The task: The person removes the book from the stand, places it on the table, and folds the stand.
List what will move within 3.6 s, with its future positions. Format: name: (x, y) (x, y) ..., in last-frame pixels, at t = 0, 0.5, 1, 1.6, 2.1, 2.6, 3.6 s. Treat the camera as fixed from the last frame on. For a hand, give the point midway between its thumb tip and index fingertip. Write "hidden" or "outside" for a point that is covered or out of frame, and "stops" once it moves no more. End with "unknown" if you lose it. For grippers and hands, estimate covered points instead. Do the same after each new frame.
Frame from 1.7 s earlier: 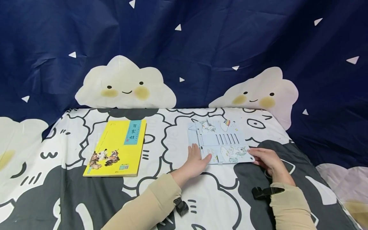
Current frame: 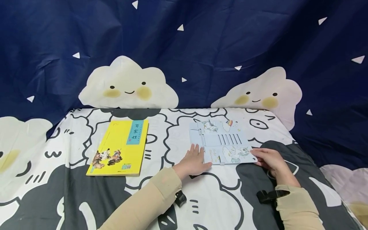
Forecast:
right hand: (253, 150) (246, 144) (227, 154) (226, 146) (227, 119) (218, 115) (216, 115)

